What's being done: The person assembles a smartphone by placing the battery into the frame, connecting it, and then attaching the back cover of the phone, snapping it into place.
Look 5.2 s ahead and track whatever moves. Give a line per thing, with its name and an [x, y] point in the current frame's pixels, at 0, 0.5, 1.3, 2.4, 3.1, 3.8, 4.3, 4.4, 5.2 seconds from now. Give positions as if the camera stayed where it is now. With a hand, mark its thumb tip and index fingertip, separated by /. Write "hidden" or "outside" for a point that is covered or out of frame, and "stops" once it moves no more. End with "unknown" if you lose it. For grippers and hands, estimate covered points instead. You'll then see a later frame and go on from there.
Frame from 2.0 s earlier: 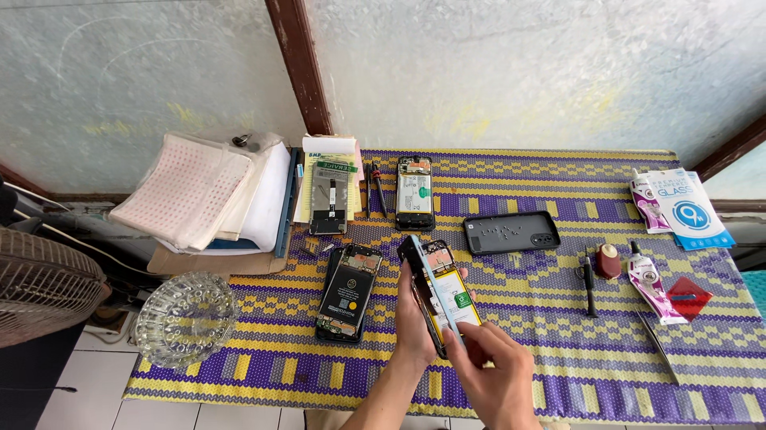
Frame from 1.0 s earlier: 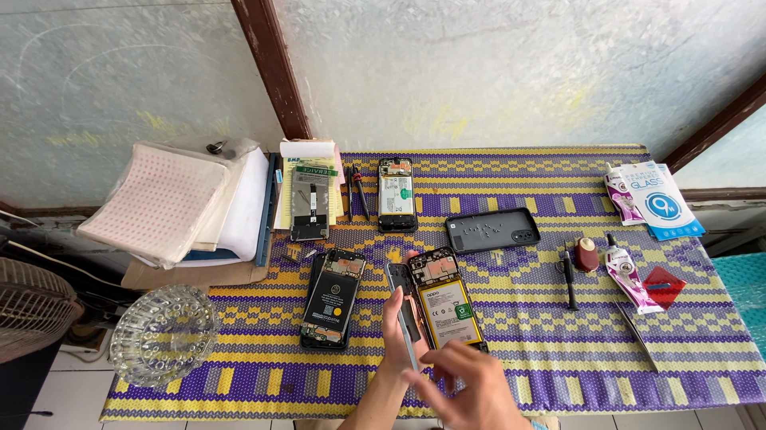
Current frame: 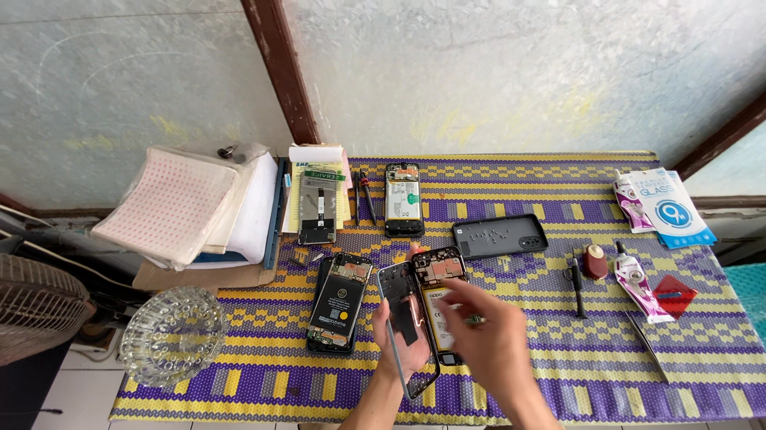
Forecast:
black phone back housing with light blue rim: [407, 326] [414, 330] [418, 330] [420, 329] [421, 332] [418, 335] [419, 337] [420, 337] [411, 321]
left hand: [385, 304]/[416, 263] [405, 307]/[425, 258] [419, 303]/[418, 255] [423, 305]/[423, 256] [426, 313]/[421, 258] [426, 323]/[423, 261] [429, 334]/[432, 265] [430, 335]/[431, 265] [410, 290]/[412, 257]
right hand: [441, 315]/[441, 287] [423, 322]/[419, 294] [432, 306]/[430, 300] [437, 305]/[436, 293] [436, 300]/[432, 295] [435, 306]/[455, 234] [436, 307]/[444, 228] [438, 307]/[437, 234] [437, 277]/[440, 239]

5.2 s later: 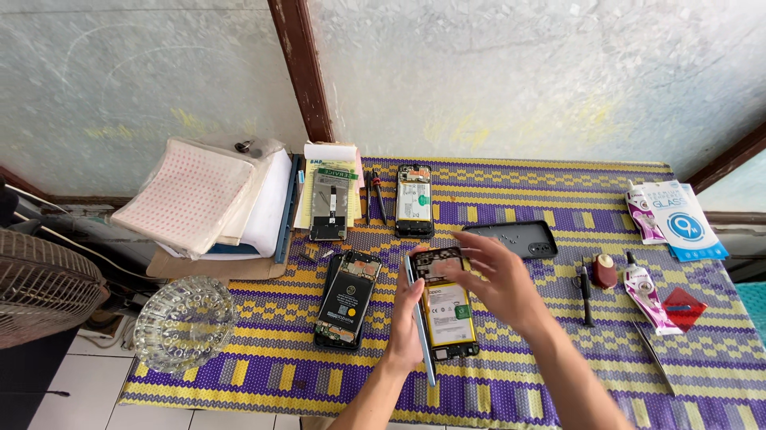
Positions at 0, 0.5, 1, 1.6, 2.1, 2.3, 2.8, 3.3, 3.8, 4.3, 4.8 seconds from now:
smartphone body with yellow-edged battery: [445, 303] [436, 295] [445, 298] [457, 308] [458, 309] [461, 306] [470, 302] [476, 314] [470, 319] [469, 329] [470, 328]
black phone back housing with light blue rim: [420, 319] [435, 291] [445, 296] [457, 306] [458, 308] [461, 305] [470, 298] [477, 312] [470, 317] [469, 335] [469, 337]
left hand: [421, 288]/[423, 256] [384, 273]/[400, 248] [413, 280]/[418, 261] [439, 289]/[446, 263] [448, 292]/[460, 268] [456, 292]/[465, 268] [467, 316]/[463, 299] [462, 329]/[458, 308] [450, 332]/[450, 316] [458, 347]/[459, 334] [459, 350]/[458, 337]
right hand: [448, 277]/[451, 239] [466, 336]/[462, 316] [476, 340]/[474, 317] [466, 267]/[464, 258] [469, 272]/[457, 266] [460, 278]/[455, 267] [500, 304]/[495, 288] [511, 319]/[505, 307] [510, 328]/[504, 315] [487, 351]/[480, 335] [488, 351]/[483, 336]

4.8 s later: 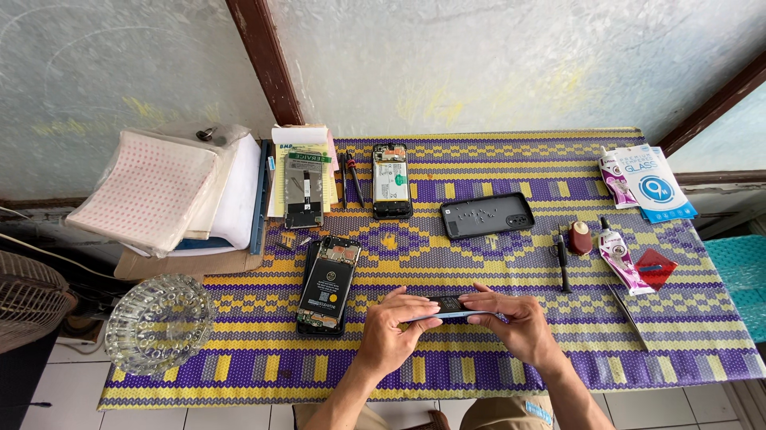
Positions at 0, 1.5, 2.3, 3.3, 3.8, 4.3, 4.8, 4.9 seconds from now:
smartphone body with yellow-edged battery: [451, 306] [430, 310] [426, 308] [441, 302] [447, 293] [440, 269] [456, 299] [460, 302]
black phone back housing with light blue rim: [451, 314] [431, 315] [427, 315] [441, 298] [447, 293] [440, 269] [456, 297] [460, 301]
left hand: [442, 328]/[440, 315] [422, 329]/[425, 314] [410, 328]/[414, 312] [402, 314]/[411, 296] [400, 283]/[409, 278] [406, 262]/[415, 251] [448, 307]/[457, 290] [448, 313]/[459, 297]
right hand: [470, 327]/[465, 312] [441, 325]/[438, 312] [442, 325]/[439, 311] [486, 312]/[476, 294] [500, 291]/[484, 281] [477, 294]/[473, 277] [468, 315]/[464, 293] [474, 317]/[468, 298]

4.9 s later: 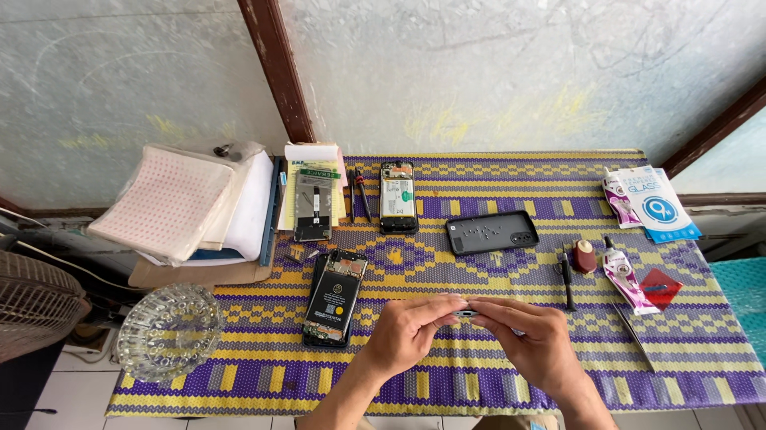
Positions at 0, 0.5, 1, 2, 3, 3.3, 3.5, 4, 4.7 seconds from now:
smartphone body with yellow-edged battery: [464, 314] [468, 314] [467, 292] [462, 312] [437, 309] [435, 310] [433, 309] [436, 302] [430, 289]
black phone back housing with light blue rim: [464, 313] [468, 314] [467, 289] [461, 319] [437, 315] [435, 315] [434, 315] [436, 300] [430, 289]
left hand: [452, 325]/[463, 308] [448, 316]/[462, 309] [440, 302]/[446, 291] [454, 328]/[451, 313] [422, 332]/[423, 303] [410, 327]/[418, 309] [404, 326]/[414, 305] [406, 312]/[412, 301] [397, 266]/[403, 254]
right hand: [478, 329]/[472, 310] [489, 330]/[484, 316] [500, 300]/[495, 287] [479, 335]/[474, 315] [457, 330]/[452, 316] [458, 330]/[453, 315] [458, 330]/[452, 315] [461, 314]/[458, 300] [442, 339]/[438, 303]

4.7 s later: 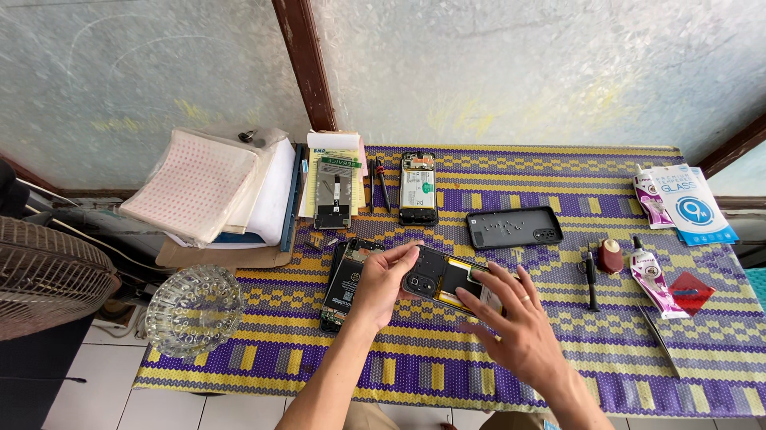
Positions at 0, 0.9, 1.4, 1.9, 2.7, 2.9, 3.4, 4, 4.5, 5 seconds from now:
smartphone body with yellow-edged battery: [450, 282] [441, 293] [428, 300] [433, 300] [434, 295] [436, 295] [448, 293] [458, 300] [463, 301] [454, 297]
black phone back housing with light blue rim: [450, 282] [449, 290] [441, 294] [446, 297] [444, 292] [444, 292] [450, 293] [458, 298] [463, 298] [454, 296]
left hand: [417, 258]/[423, 246] [445, 294]/[463, 264] [429, 304]/[450, 257] [428, 305]/[451, 251] [443, 299]/[447, 243] [447, 300]/[450, 246] [461, 292]/[457, 240] [472, 302]/[471, 246] [480, 306]/[479, 249] [468, 300]/[468, 245]
right hand: [461, 332]/[458, 296] [475, 326]/[465, 303] [473, 343]/[468, 314] [465, 353]/[468, 320] [485, 331]/[483, 313] [487, 330]/[478, 305] [493, 322]/[484, 303] [496, 323]/[482, 306] [497, 322]/[482, 306] [496, 325]/[487, 311]

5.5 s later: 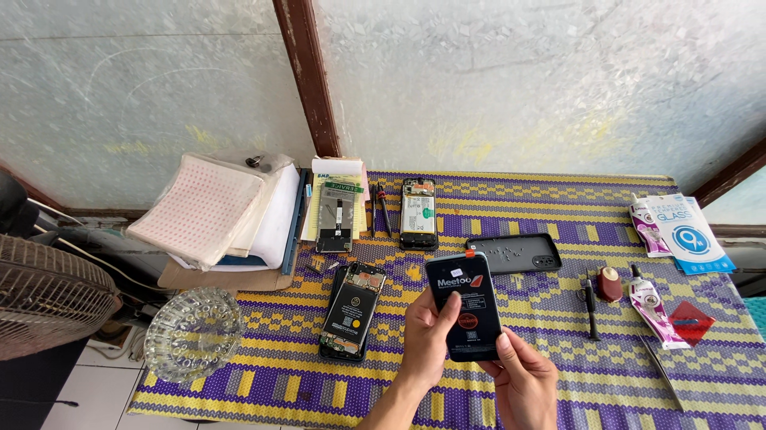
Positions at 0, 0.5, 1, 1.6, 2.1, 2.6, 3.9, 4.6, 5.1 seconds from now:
smartphone body with yellow-edged battery: [467, 307] [460, 340] [472, 331] [467, 329] [461, 330] [458, 315] [469, 318] [487, 300] [444, 285]
black phone back housing with light blue rim: [467, 307] [466, 350] [472, 329] [467, 331] [461, 330] [458, 310] [469, 317] [487, 300] [444, 285]
left hand: [458, 302]/[467, 289] [466, 323]/[469, 287] [462, 336]/[467, 327] [461, 340]/[463, 330] [447, 341]/[450, 328] [429, 321]/[433, 306] [448, 323]/[452, 309] [442, 310]/[442, 298] [393, 291]/[422, 268]
right hand: [503, 348]/[500, 333] [484, 354]/[471, 330] [483, 343]/[482, 327] [475, 344]/[470, 330] [474, 345]/[469, 329] [487, 333]/[482, 314] [483, 331]/[481, 314] [542, 301]/[537, 294] [479, 332]/[475, 329]

